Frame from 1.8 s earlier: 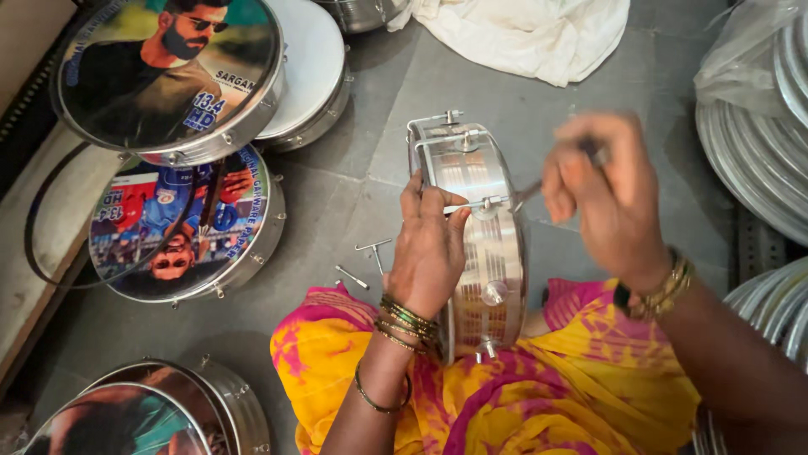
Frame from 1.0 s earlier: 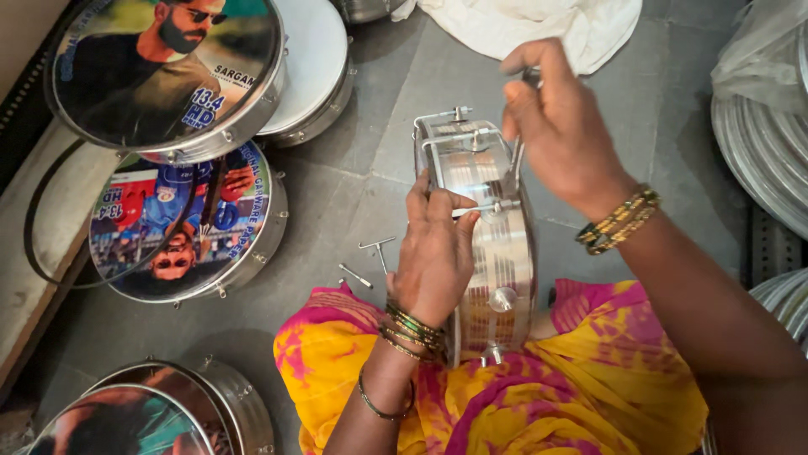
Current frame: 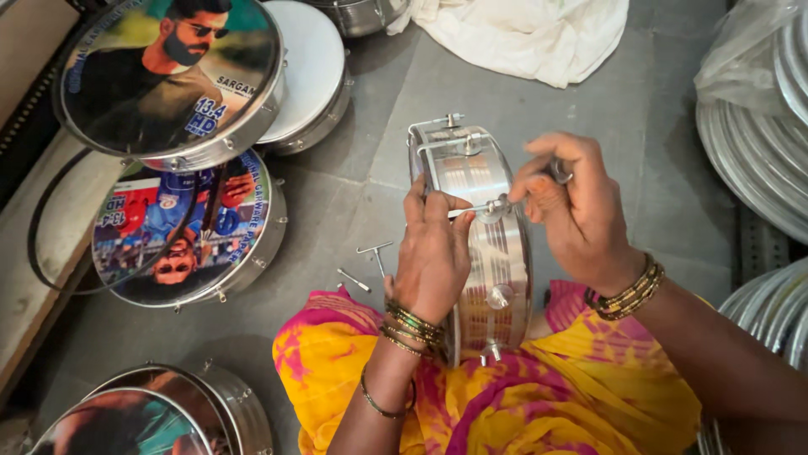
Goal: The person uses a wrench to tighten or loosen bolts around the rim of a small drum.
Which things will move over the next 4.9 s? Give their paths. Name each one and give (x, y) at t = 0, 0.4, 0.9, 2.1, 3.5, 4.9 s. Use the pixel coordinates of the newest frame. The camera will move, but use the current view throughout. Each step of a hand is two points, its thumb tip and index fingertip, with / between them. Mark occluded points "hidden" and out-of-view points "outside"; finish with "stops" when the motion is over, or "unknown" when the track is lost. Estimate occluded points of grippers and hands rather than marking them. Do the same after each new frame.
small steel wrench: (535, 182) (544, 146) (517, 174) (513, 211) (624, 229) (516, 211)
steel hook tension bolt: (473, 210) (473, 210) (470, 207) (464, 209) (457, 210) (457, 210)
left hand: (468, 213)/(457, 200) (470, 214)/(458, 201) (466, 212)/(452, 198) (462, 215)/(451, 200) (458, 214)/(426, 191) (460, 217)/(428, 206)
right hand: (539, 182)/(540, 155) (550, 119)/(542, 94) (515, 166)/(515, 149) (526, 212)/(524, 208) (652, 206)/(640, 200) (499, 214)/(490, 190)

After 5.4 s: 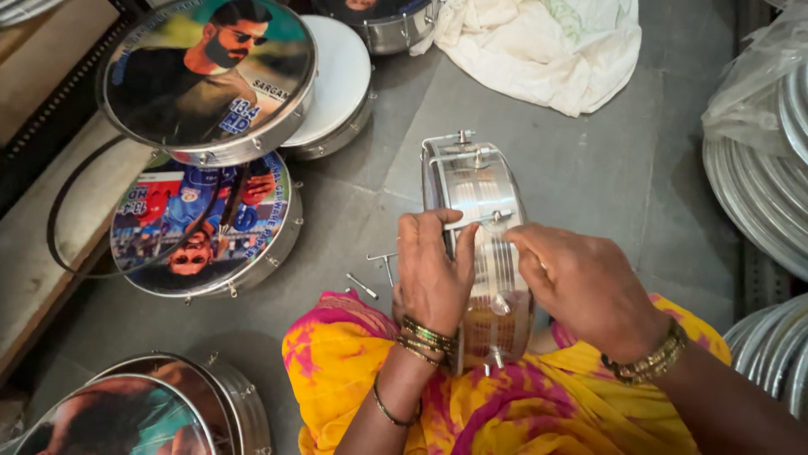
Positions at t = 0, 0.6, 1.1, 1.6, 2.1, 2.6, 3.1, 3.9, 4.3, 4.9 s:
small steel drum: (482, 253) (481, 255) (489, 257) (488, 258) (493, 263) (463, 255) (456, 253) (493, 246) (473, 222) (469, 221)
small steel wrench: hidden hidden (536, 226) (566, 223) (556, 233) (545, 245) (533, 258) (583, 260) hidden hidden
steel hook tension bolt: (472, 221) (468, 222) (480, 222) (522, 220) (504, 215) hidden hidden hidden hidden hidden
left hand: (469, 227)/(450, 215) (464, 228)/(446, 213) (474, 238)/(433, 215) (470, 236)/(470, 219) (490, 245)/(491, 222) (486, 247)/(476, 215) (436, 233)/(449, 209) (472, 159)/(426, 137) (434, 124)/(436, 120) (417, 137)/(422, 133)
right hand: (516, 250)/(505, 224) (508, 228)/(494, 196) (516, 230)/(521, 211) (557, 226)/(554, 215) (504, 222)/(510, 203) (469, 240)/(464, 219) (481, 212)/(479, 192) (549, 197)/(543, 194) (533, 255)/(526, 258) (504, 252)/(496, 253)

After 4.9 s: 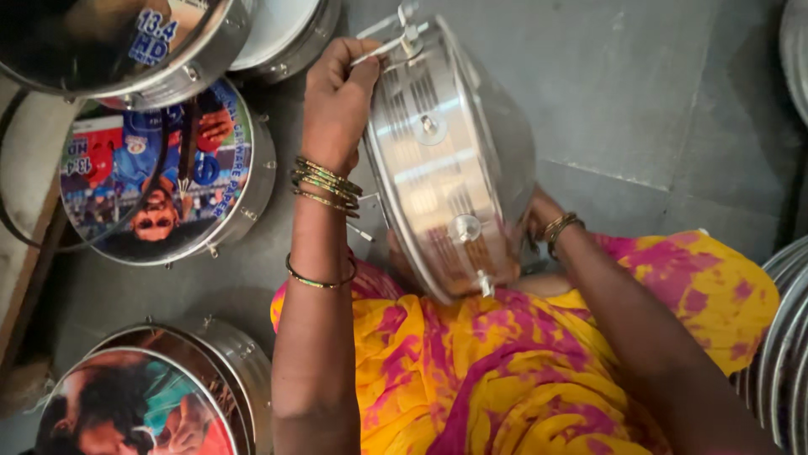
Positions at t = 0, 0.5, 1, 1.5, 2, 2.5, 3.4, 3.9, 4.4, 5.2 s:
small steel drum: (448, 162) (477, 157) (458, 160) (453, 172) (456, 177) (460, 170) (466, 174) (452, 164) (465, 174) (470, 168)
small steel wrench: hidden hidden (616, 114) (501, 126) (522, 124) (521, 115) (519, 99) (482, 219) (526, 93) (544, 125)
left hand: (372, 60)/(380, 54) (443, 163)/(446, 146) (437, 151)/(431, 137) (452, 173)/(444, 160) (475, 187)/(462, 174) (469, 164)/(453, 155) (475, 180)/(462, 165) (450, 144)/(434, 133) (472, 177)/(457, 162) (490, 175)/(472, 161)
right hand: (505, 182)/(496, 183) (521, 144)/(505, 144) outside outside (503, 10)/(503, 40) (523, 179)/(525, 181) (502, 71)/(487, 57) (497, 218)/(495, 224) (525, 68)/(526, 10) (541, 108)/(548, 68)

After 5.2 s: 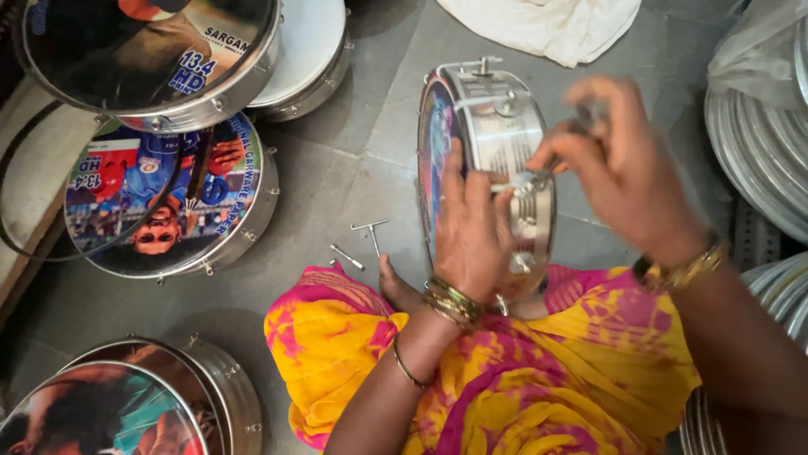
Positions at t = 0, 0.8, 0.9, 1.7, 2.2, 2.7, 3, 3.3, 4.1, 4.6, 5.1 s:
small steel drum: (490, 187) (488, 193) (489, 195) (479, 194) (480, 194) (468, 192) (477, 194) (486, 193) (487, 195) (481, 185) (482, 183)
small steel wrench: (563, 148) (537, 137) (526, 147) (562, 127) (520, 156) (562, 157) (527, 129) (522, 144) (532, 149) (544, 226) (530, 175)
left hand: (507, 194)/(493, 180) (488, 204)/(479, 188) (488, 210)/(482, 193) (475, 199)/(463, 186) (478, 206)/(467, 190) (461, 187)/(448, 174) (470, 204)/(459, 190) (482, 210)/(475, 196) (485, 212)/(478, 197) (473, 176)/(463, 164) (470, 185)/(459, 163)
right hand: (561, 134)/(567, 102) (529, 120)/(517, 92) (516, 130)/(501, 114) (563, 114)/(561, 72) (517, 142)/(510, 102) (567, 163)/(575, 133) (520, 124)/(514, 75) (512, 137)/(500, 95) (524, 139)/(512, 92) (522, 222)/(528, 221) (511, 183)/(505, 163)

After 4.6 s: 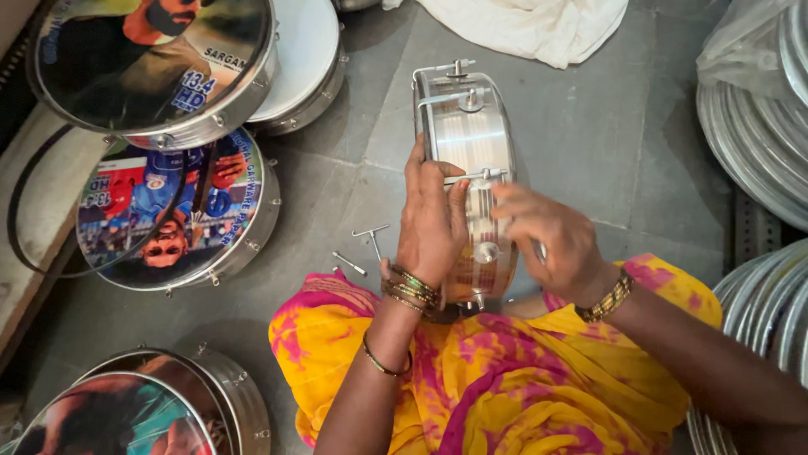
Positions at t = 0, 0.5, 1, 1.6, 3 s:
small steel wrench: (528, 227) (516, 178) (509, 182) (512, 181) hidden
right hand: (507, 224)/(511, 223) (498, 186)/(492, 167) (505, 192)/(509, 167) (513, 194)/(509, 171) (530, 257)/(511, 193)

